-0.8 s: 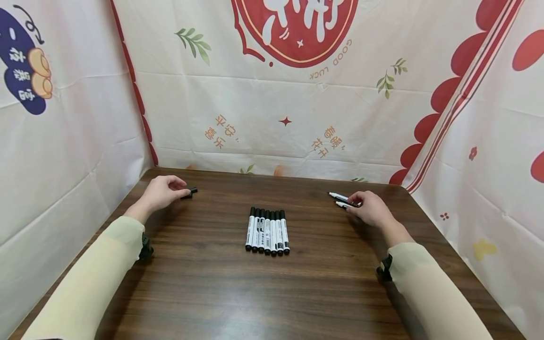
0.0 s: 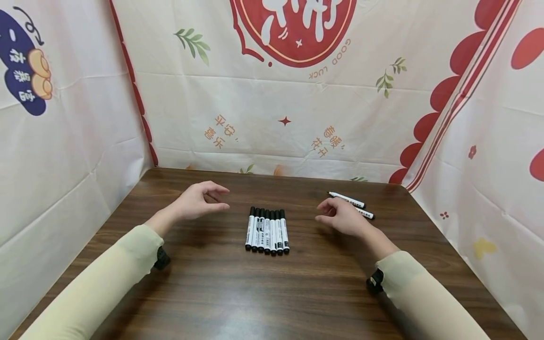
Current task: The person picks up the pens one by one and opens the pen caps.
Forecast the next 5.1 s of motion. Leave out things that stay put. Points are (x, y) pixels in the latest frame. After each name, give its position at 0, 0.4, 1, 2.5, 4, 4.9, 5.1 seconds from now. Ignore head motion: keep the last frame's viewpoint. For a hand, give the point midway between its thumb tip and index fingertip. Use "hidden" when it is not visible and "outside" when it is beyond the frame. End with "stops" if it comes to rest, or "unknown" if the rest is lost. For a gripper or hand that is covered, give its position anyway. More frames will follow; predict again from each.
white marker pen: (284, 232) (284, 232) (284, 232) (297, 238) (312, 210) (290, 217) (289, 219)
black pen cap: (282, 213) (282, 213) (282, 213) (296, 216) (292, 201) (268, 214) (265, 218)
left hand: (237, 200) (252, 214) (257, 223) (258, 222) (259, 220) (273, 221) (276, 221)
right hand: (326, 214) (312, 217) (296, 223) (301, 233) (313, 209) (294, 218) (291, 220)

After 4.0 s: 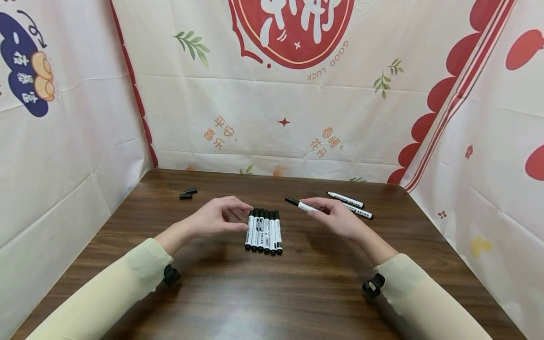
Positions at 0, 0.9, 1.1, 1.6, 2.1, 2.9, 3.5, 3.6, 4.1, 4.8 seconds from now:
white marker pen: (311, 210) (289, 217) (288, 219) (285, 219) (284, 217) (281, 210) (290, 215) (290, 215) (294, 214) (300, 210)
black pen cap: (292, 201) (267, 214) (265, 218) (262, 219) (260, 217) (257, 210) (255, 212) (255, 212) (251, 211) (242, 206)
left hand: (259, 220) (272, 220) (275, 220) (277, 222) (275, 218) (271, 214) (269, 216) (270, 216) (265, 213) (254, 207)
right hand: (312, 209) (293, 217) (290, 219) (288, 221) (287, 217) (292, 211) (296, 214) (296, 214) (300, 215) (307, 212)

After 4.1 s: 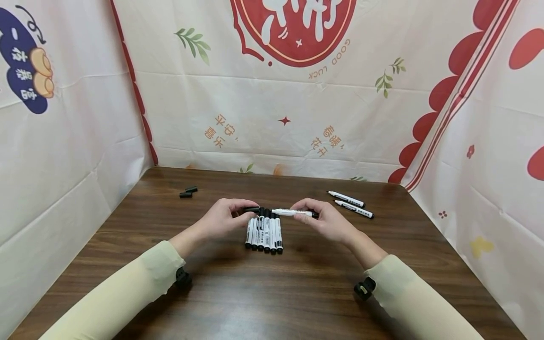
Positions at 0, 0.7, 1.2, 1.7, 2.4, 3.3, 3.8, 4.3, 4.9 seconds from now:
white marker pen: (295, 213) (302, 209) (315, 204) (337, 202) (347, 214) (352, 210) (352, 209) (354, 209) (357, 211)
black pen cap: (252, 210) (243, 205) (227, 199) (198, 191) (180, 204) (183, 198) stops
left hand: (265, 212) (255, 206) (236, 202) (207, 193) (186, 204) (188, 199) (187, 198) (186, 197) (190, 190)
right hand: (301, 215) (307, 211) (322, 206) (346, 203) (363, 218) (370, 214) (370, 212) (370, 213) (352, 208)

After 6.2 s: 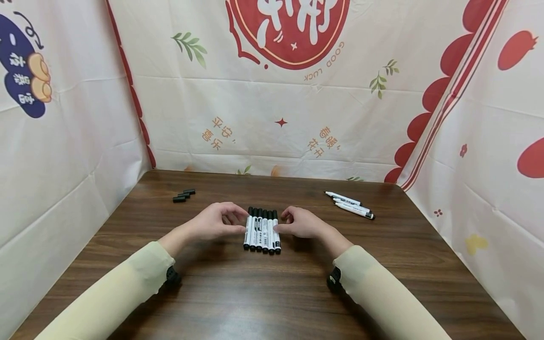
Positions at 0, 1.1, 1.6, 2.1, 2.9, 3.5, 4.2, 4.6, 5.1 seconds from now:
white marker pen: (276, 233) (296, 227) (305, 217) (292, 220) (281, 219) (281, 213) (293, 213) (301, 212) (315, 208)
black pen cap: (275, 214) (282, 214) (288, 211) (273, 218) (261, 216) (259, 214) (252, 211) (240, 208) (228, 204)
left hand: (255, 224) (256, 224) (259, 223) (264, 223) (273, 218) (272, 214) (265, 214) (253, 209) (239, 205)
right hand: (287, 223) (299, 223) (308, 217) (295, 220) (282, 219) (285, 214) (296, 213) (306, 215) (319, 209)

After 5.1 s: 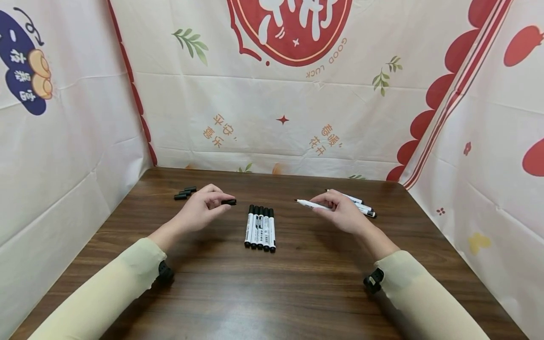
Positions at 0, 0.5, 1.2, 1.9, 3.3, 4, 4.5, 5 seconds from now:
white marker pen: (316, 206) (333, 209) (347, 214) (352, 215) (352, 210) (356, 212) stops
black pen cap: (229, 202) (199, 199) (177, 202) (180, 201) (180, 201) hidden hidden (177, 201)
left hand: (241, 203) (208, 200) (184, 203) (185, 201) (185, 200) (192, 198) (226, 204) (251, 217)
right hand: (320, 207) (340, 210) (356, 217) (364, 217) (368, 213) (344, 211) (313, 213) (292, 220)

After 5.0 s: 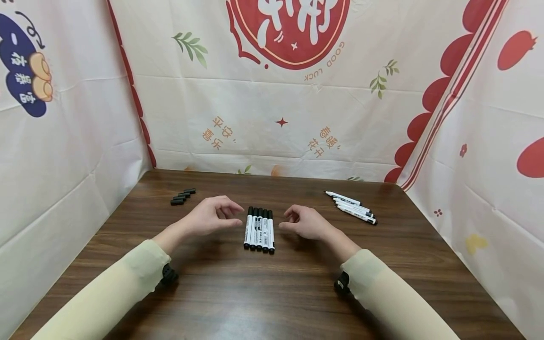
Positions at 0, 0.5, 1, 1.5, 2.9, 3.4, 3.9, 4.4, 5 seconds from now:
white marker pen with black cap: (270, 232) (270, 232) (273, 233) (286, 235) (282, 228) (281, 225) (279, 218) stops
left hand: (250, 218) (254, 222) (255, 222) (255, 222) (275, 224) (277, 223) (277, 217) stops
right hand: (291, 221) (281, 223) (280, 223) (287, 231) (288, 229) (284, 222) (284, 217) stops

